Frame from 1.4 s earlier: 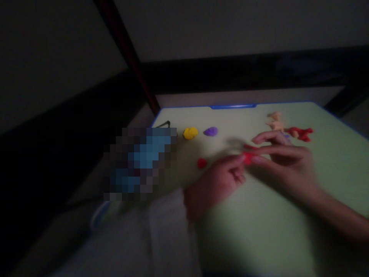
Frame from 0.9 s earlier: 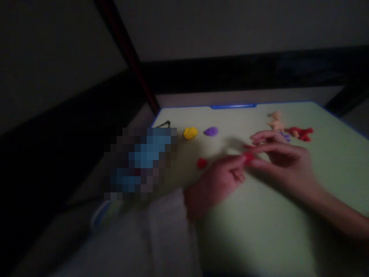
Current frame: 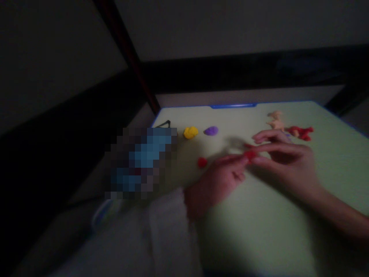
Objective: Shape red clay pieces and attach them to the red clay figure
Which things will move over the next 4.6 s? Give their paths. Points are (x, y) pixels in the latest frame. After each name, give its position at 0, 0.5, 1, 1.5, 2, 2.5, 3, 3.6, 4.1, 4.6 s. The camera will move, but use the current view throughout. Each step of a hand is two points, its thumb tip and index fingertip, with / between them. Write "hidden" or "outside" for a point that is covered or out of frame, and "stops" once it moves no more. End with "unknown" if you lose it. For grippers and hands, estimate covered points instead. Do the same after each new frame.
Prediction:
left hand: (248, 157)/(249, 161) (247, 155)/(245, 162) (243, 153)/(240, 164) (245, 156)/(245, 164) (244, 154)/(242, 164) (245, 157)/(245, 159) (244, 155)/(242, 165) (244, 155)/(244, 162) (245, 158)/(245, 166) (246, 159)/(241, 169)

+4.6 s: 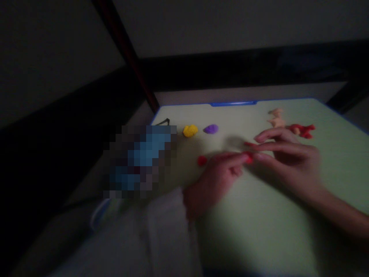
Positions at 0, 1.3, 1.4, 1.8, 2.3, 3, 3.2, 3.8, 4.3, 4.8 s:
left hand: (246, 157)/(241, 168) (246, 156)/(243, 164) (244, 155)/(242, 161) (249, 157)/(247, 160) (245, 154)/(244, 157) (248, 155)/(249, 159) stops

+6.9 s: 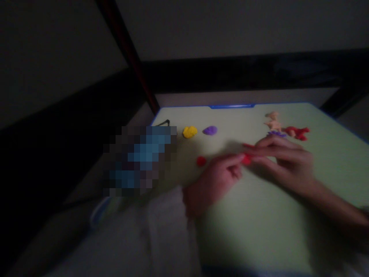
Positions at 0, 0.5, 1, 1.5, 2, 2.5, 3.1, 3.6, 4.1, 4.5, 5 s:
right hand: (254, 160)/(247, 156) (252, 161)/(248, 152) (249, 158)/(248, 154) (250, 160)/(249, 156) (250, 160)/(251, 150) (250, 158)/(251, 154) (249, 160)/(248, 154) (248, 161)/(250, 152) (249, 160)/(251, 153) stops

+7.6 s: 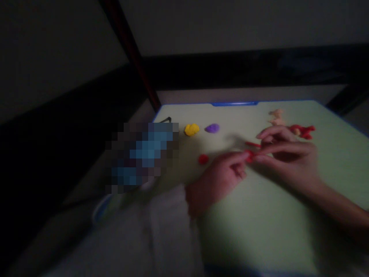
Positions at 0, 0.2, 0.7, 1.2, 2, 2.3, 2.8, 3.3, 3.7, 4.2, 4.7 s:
small red clay piece: (250, 156) (251, 155) (251, 156) (253, 155) (256, 159) (259, 162) (258, 161) (257, 154) (255, 156) (253, 156) (251, 157)
left hand: (246, 153)/(249, 155) (248, 152)/(248, 154) (248, 152)/(247, 156) (243, 151)/(243, 155) (253, 161)/(260, 159) (253, 162)/(262, 165) (250, 163)/(258, 165) (246, 152)/(246, 158) (251, 153)/(250, 158) (249, 154)/(247, 159) (250, 155)/(247, 159)
right hand: (253, 157)/(255, 153) (253, 159)/(257, 149) (253, 156)/(252, 150) (255, 155)/(253, 150) (262, 158)/(259, 153) (267, 162)/(261, 155) (267, 160)/(264, 154) (261, 155)/(258, 150) (254, 161)/(254, 151) (252, 159)/(251, 151) (252, 159)/(248, 151)

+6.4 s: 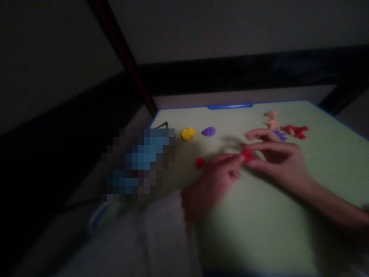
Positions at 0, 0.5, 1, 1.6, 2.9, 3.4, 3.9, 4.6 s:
left hand: (243, 156)/(243, 161) (241, 154)/(239, 162) (243, 156)/(243, 163) (241, 155)/(239, 161) (240, 153)/(237, 163) stops

